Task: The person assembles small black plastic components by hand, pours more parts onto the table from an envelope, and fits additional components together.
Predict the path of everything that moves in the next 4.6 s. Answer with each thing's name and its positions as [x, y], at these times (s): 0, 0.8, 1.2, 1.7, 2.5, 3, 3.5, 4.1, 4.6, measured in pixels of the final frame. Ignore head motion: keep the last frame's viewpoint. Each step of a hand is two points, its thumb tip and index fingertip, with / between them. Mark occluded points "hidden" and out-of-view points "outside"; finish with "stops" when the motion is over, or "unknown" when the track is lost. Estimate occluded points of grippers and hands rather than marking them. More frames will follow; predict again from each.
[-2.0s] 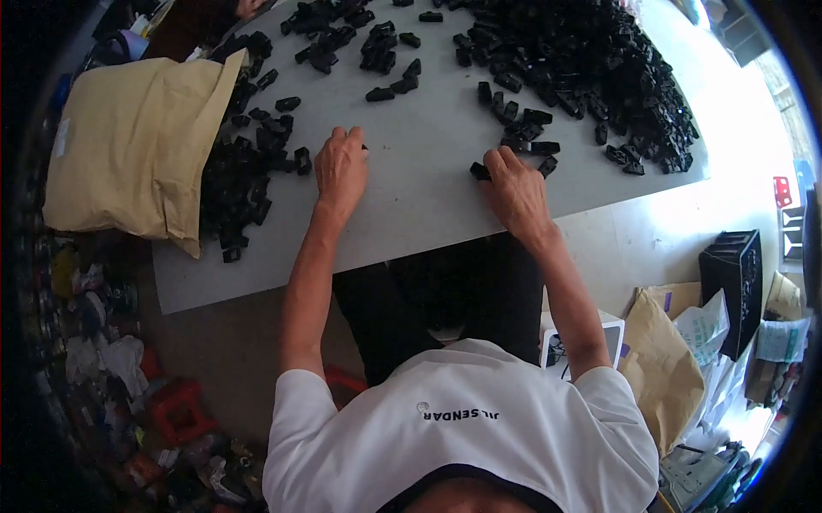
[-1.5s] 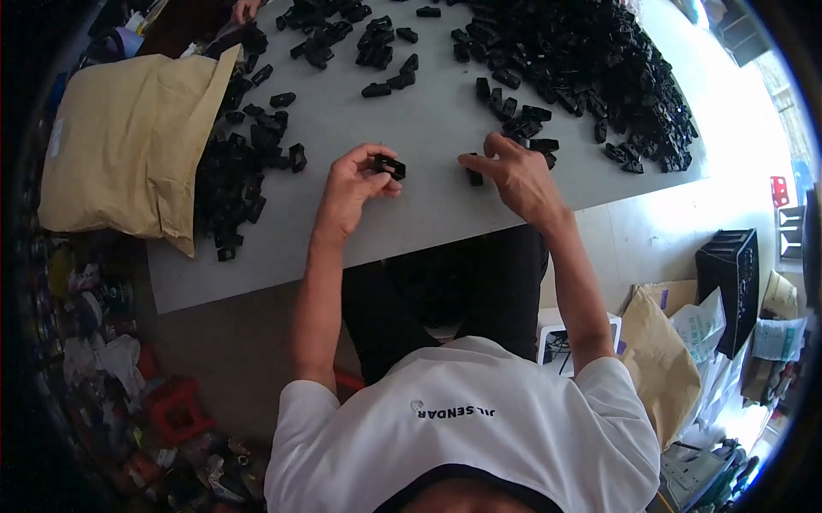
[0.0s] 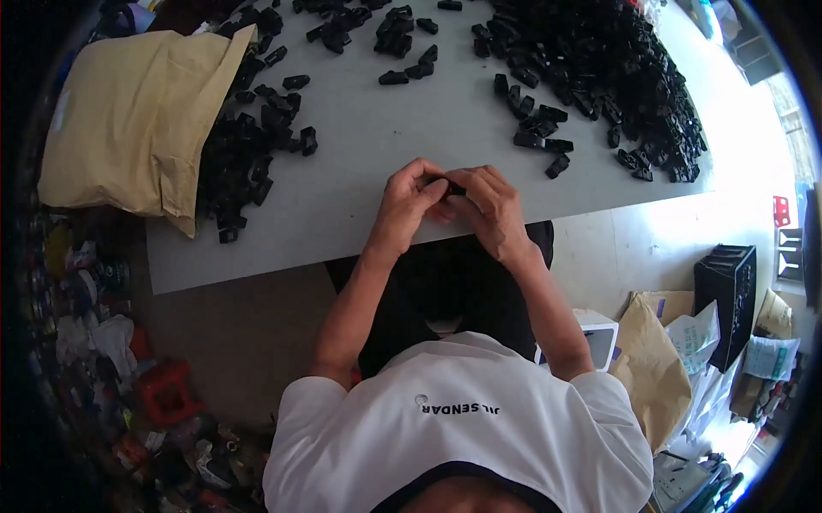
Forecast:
black plastic housing: [308, 141] [322, 135] [401, 159] [436, 173] [427, 208] hidden hidden hidden hidden
black plastic insert: [529, 140] [533, 139] [485, 151] [457, 169] [444, 212] hidden hidden hidden hidden
black plastic insert: [393, 78] [393, 78] [393, 78] [393, 78] [393, 78] [399, 80] [445, 156] [445, 157] [479, 160]
black plastic insert: [557, 165] [557, 165] [557, 165] [557, 165] [557, 165] [563, 165] [482, 159] [462, 144] [496, 152]
left hand: [444, 188]/[450, 178] [324, 146]/[309, 136] [400, 168]/[394, 151] [447, 186]/[442, 169] [435, 205]/[434, 195] [401, 91]/[401, 71] [441, 162]/[441, 145] [365, 133]/[349, 107] [388, 144]/[390, 109]
right hand: [462, 196]/[458, 181] [538, 155]/[540, 139] [488, 164]/[484, 140] [451, 185]/[461, 164] [450, 217]/[455, 212] [544, 187]/[551, 174] [497, 176]/[487, 154] [460, 171]/[459, 152] [489, 176]/[494, 158]

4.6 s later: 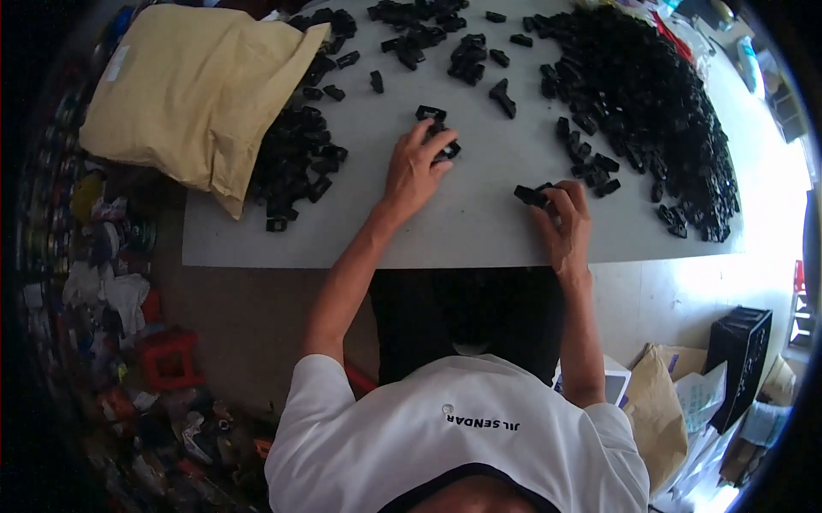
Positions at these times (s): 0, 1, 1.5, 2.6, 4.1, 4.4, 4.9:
black plastic insert: [530, 195] [552, 203] [496, 213] [493, 249] hidden hidden hidden
black plastic insert: [548, 190] [562, 189] [562, 189] [562, 189] [531, 231] [522, 230] [521, 235]
black plastic housing: hidden [425, 179] [468, 211] [474, 245] hidden hidden hidden
black plastic housing: [448, 151] [494, 203] [494, 203] [494, 203] [501, 212] [508, 224] [504, 228]
left hand: [445, 165]/[452, 133] [427, 195]/[432, 177] [464, 220]/[467, 199] [484, 249]/[484, 239] [504, 201]/[507, 197] [499, 208]/[509, 209] [495, 211]/[509, 221]
right hand: [537, 212]/[544, 195] [551, 217]/[564, 201] [493, 227]/[503, 206] [489, 262]/[497, 240] [533, 239]/[534, 222] [525, 234]/[526, 228] [520, 238]/[528, 229]

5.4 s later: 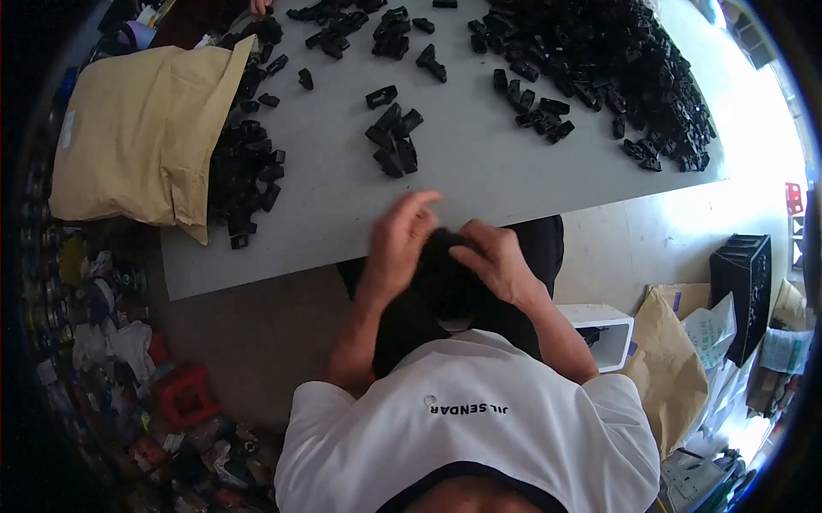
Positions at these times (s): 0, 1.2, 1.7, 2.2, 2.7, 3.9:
black plastic housing: [388, 162] [431, 196] [439, 216] hidden hidden hidden
black plastic housing: [406, 154] [406, 154] [406, 154] [415, 139] [445, 177] [445, 147]
left hand: [432, 213]/[431, 196] [446, 209]/[442, 191] [435, 209]/[437, 196] [410, 154]/[396, 145] [429, 179]/[433, 184] [432, 189]/[447, 181]
right hand: [458, 247]/[465, 243] [450, 205]/[445, 184] [451, 220]/[455, 212] [468, 219]/[476, 212] [445, 186]/[444, 157] [447, 194]/[443, 175]

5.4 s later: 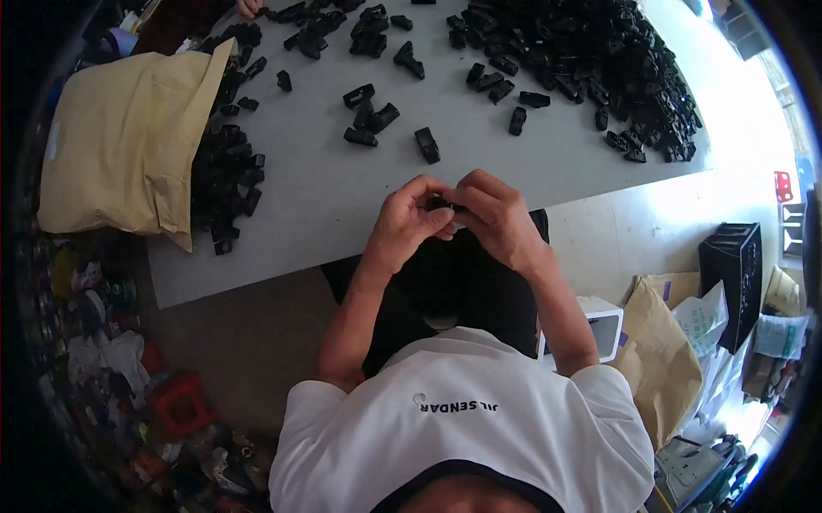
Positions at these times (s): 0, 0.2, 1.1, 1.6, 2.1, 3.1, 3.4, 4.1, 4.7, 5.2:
black plastic housing: [426, 145] [426, 145] [426, 145] [426, 145] [426, 145] [426, 145] [432, 146] [449, 172] [446, 190] hidden
black plastic housing: [361, 137] [361, 137] [357, 153] [425, 178] [433, 192] hidden hidden hidden hidden hidden
black plastic insert: [518, 121] [518, 121] [518, 128] [440, 181] [447, 187] hidden hidden hidden hidden hidden
black plastic insert: [534, 99] [534, 99] [534, 99] [534, 99] [534, 99] [534, 99] [535, 98] [469, 174] [457, 193] hidden
left hand: [448, 206]/[448, 192] [441, 205]/[441, 200] [366, 163]/[361, 142] [429, 188]/[431, 163] [449, 206]/[440, 177] [409, 180]/[423, 148] [420, 150]/[431, 137] [456, 184]/[458, 164] [448, 189]/[450, 177] [387, 134]/[377, 110]
right hand: [457, 217]/[452, 194] [448, 223]/[453, 207] [513, 135]/[516, 117] [453, 184]/[454, 176] [455, 191]/[460, 185] [465, 216]/[466, 204] [535, 105]/[539, 91] [463, 188]/[467, 165] [453, 208]/[460, 185] [468, 180]/[469, 171]

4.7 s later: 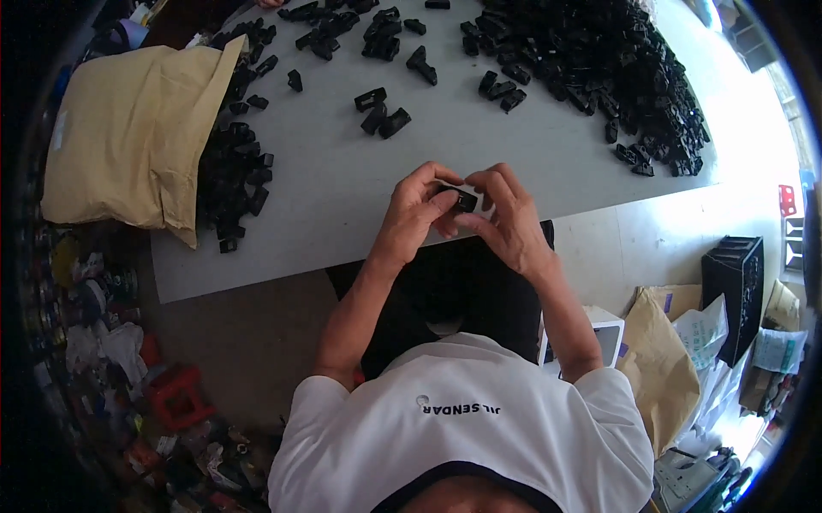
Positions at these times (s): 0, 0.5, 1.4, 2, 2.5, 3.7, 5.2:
black plastic housing: [394, 123] [394, 121] [441, 178] [438, 187] hidden hidden hidden
black plastic housing: [374, 119] [374, 119] [374, 119] [374, 119] [373, 113] [432, 174] hidden
black plastic insert: [512, 100] [512, 100] [460, 179] [459, 188] hidden hidden hidden
black plastic insert: [501, 90] [501, 90] [501, 90] [501, 90] [501, 90] [453, 171] hidden
left hand: [457, 196]/[460, 184] [396, 139]/[387, 114] [427, 148]/[452, 157] [449, 189]/[453, 182] [381, 131]/[374, 111] [443, 178]/[440, 162] [378, 109]/[372, 100]
right hand: [461, 216]/[469, 193] [477, 188]/[478, 179] [458, 187]/[465, 173] [459, 197]/[469, 182] [478, 176]/[475, 163] [459, 182]/[455, 162] [428, 76]/[430, 66]

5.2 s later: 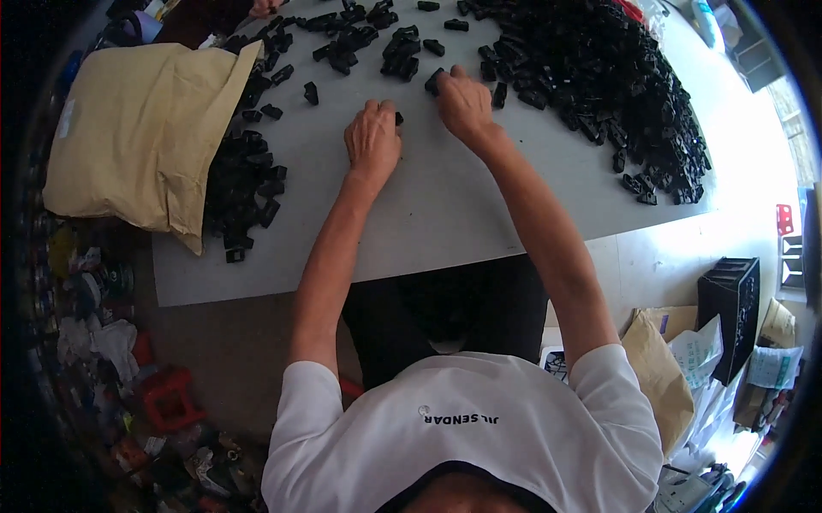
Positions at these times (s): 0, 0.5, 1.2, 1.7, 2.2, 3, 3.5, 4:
black plastic housing: [393, 119] [413, 176] [433, 193] hidden hidden hidden hidden hidden
black plastic housing: [311, 92] [311, 92] [311, 92] [311, 92] [312, 106] [422, 191] [426, 230] hidden
black plastic insert: [435, 82] [439, 160] [445, 197] hidden hidden hidden hidden hidden
black plastic insert: [440, 91] [440, 91] [440, 91] [440, 91] [438, 91] [439, 192] [424, 241] hidden
left hand: [392, 129]/[386, 119] [400, 155]/[416, 159] [431, 180]/[437, 176] [350, 146]/[349, 121] [331, 117]/[326, 105] [437, 200]/[438, 183] [430, 221]/[432, 203] [235, 218]/[211, 213]
right hand: [442, 98]/[445, 88] [453, 165]/[452, 154] [448, 194]/[450, 186] [458, 245]/[448, 234] [438, 104]/[441, 93] [444, 200]/[441, 180] [448, 229]/[455, 229] [341, 181]/[333, 179]

